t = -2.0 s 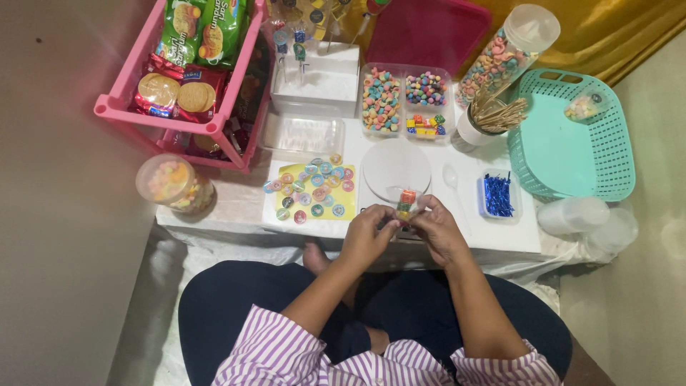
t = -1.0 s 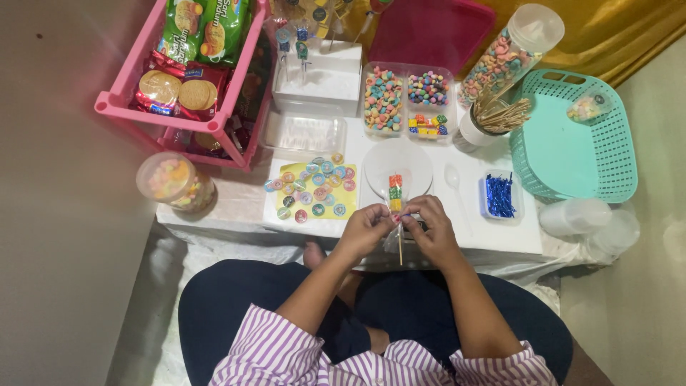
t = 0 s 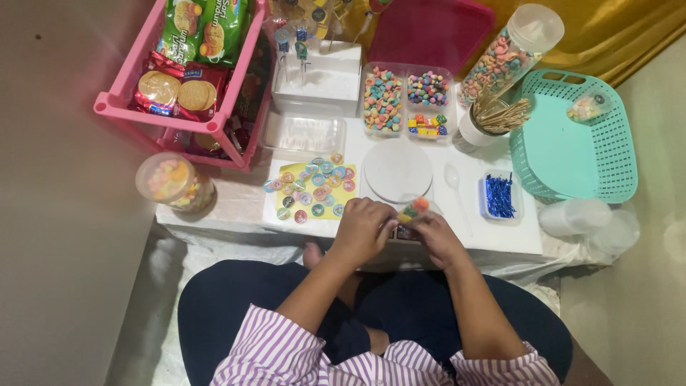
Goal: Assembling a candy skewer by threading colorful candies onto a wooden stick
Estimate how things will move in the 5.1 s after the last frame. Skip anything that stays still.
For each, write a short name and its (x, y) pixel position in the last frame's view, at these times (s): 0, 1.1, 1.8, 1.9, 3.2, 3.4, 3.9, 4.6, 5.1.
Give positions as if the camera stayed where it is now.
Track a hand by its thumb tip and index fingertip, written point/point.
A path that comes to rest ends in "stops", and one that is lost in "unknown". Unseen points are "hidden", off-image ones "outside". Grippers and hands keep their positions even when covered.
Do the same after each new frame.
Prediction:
plastic-wrapped candy skewer: (406, 216) (399, 208) (402, 210) (400, 208) (402, 213) (392, 221) (388, 225) stops
left hand: (394, 223)/(393, 219) (391, 216)/(387, 213) (391, 219)/(389, 215) (391, 218)/(389, 213) (401, 224)/(394, 206) (385, 201)/(387, 203) (383, 201)/(383, 194) (390, 217)/(386, 193) (390, 216)/(383, 191)
right hand: (401, 222)/(400, 214) (398, 220)/(407, 214) (402, 216)/(400, 210) (402, 217)/(409, 209) (399, 214)/(403, 210) (389, 222)/(394, 215) (387, 227)/(390, 218) (409, 206)/(407, 205) (400, 211)/(402, 199)

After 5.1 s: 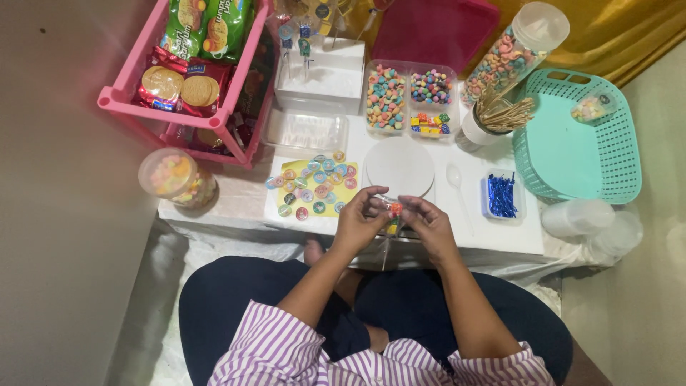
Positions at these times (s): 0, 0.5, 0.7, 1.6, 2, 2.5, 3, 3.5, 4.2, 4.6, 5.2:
plastic-wrapped candy skewer: (392, 226) (398, 222) (394, 222) (392, 225) (385, 198) (370, 198) (365, 196) (363, 197) (363, 201) (376, 196) (368, 196)
left hand: (391, 216)/(385, 190) (400, 225)/(392, 197) (397, 227)/(390, 197) (382, 204)/(381, 200) (360, 190)/(358, 188) (377, 194)/(372, 196) (373, 190)/(369, 198) (371, 188)/(367, 198) (370, 189)/(364, 196) (397, 208)/(380, 182) (382, 197)/(373, 196)
right hand: (401, 210)/(403, 198) (407, 207)/(411, 199) (401, 210)/(406, 203) (398, 210)/(400, 194) (399, 219)/(405, 201) (409, 207)/(410, 200) (412, 204)/(413, 194) (402, 210)/(409, 212) (407, 209)/(414, 202) (411, 206)/(416, 202) (402, 210)/(408, 206)

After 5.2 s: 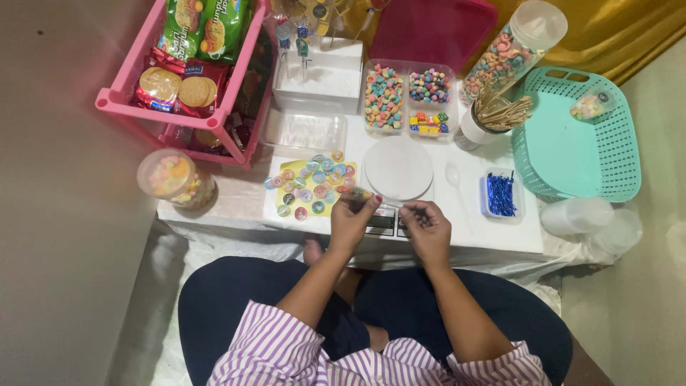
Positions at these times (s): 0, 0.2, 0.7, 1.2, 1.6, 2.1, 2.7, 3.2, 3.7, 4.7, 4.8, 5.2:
plastic-wrapped candy skewer: (367, 196) (367, 196) (365, 196) (364, 195) (368, 196) (364, 195) (363, 194) (365, 196) (376, 196) (350, 192) (350, 193) (374, 185)
left hand: (381, 197)/(372, 196) (381, 196)/(371, 195) (381, 196)/(369, 199) (379, 195)/(369, 201) (383, 198)/(373, 198) (378, 194)/(371, 197) (377, 192)/(370, 193) (379, 200)/(368, 204) (393, 206)/(384, 199) (368, 193)/(361, 194) (368, 193)/(361, 193) (396, 210)/(383, 186)
right hand: (401, 210)/(407, 206) (392, 215)/(398, 211) (398, 212)/(407, 204) (396, 216)/(394, 209) (399, 211)/(398, 210) (398, 214)/(401, 216) (396, 218)/(399, 216) (384, 223)/(391, 214) (395, 217)/(396, 213) (393, 218)/(397, 209) (390, 221)/(394, 210) (400, 213)/(400, 209)

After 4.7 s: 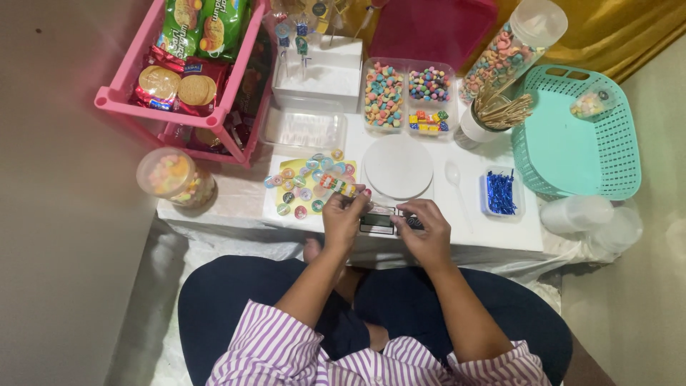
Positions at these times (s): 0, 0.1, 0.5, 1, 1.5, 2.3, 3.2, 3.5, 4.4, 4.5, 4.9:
plastic-wrapped candy skewer: (349, 190) (350, 191) (374, 183) (381, 185) (407, 206) (393, 219) hidden hidden (402, 173) stops
left hand: (368, 191)/(361, 192) (368, 191)/(361, 191) (396, 208)/(383, 184) (384, 202)/(381, 198) (402, 226)/(397, 220) (359, 191)/(373, 192) (393, 221)/(395, 213) (390, 219)/(393, 211) (377, 211)/(374, 187) (376, 212)/(371, 187) (376, 217)/(371, 187)
right hand: (393, 216)/(397, 207) (390, 219)/(393, 208) (399, 211)/(400, 207) (382, 227)/(383, 226) (411, 206)/(411, 200) (393, 218)/(394, 205) (379, 164)/(389, 142) (385, 158)/(393, 139) (404, 227)/(433, 186) stops

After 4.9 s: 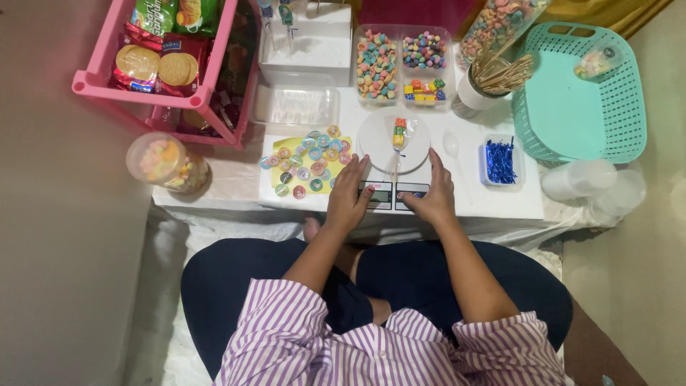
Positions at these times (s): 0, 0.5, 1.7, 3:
left hand: (373, 187)/(367, 157) (395, 220)/(370, 157) (392, 214)/(369, 157) (373, 193)/(363, 155)

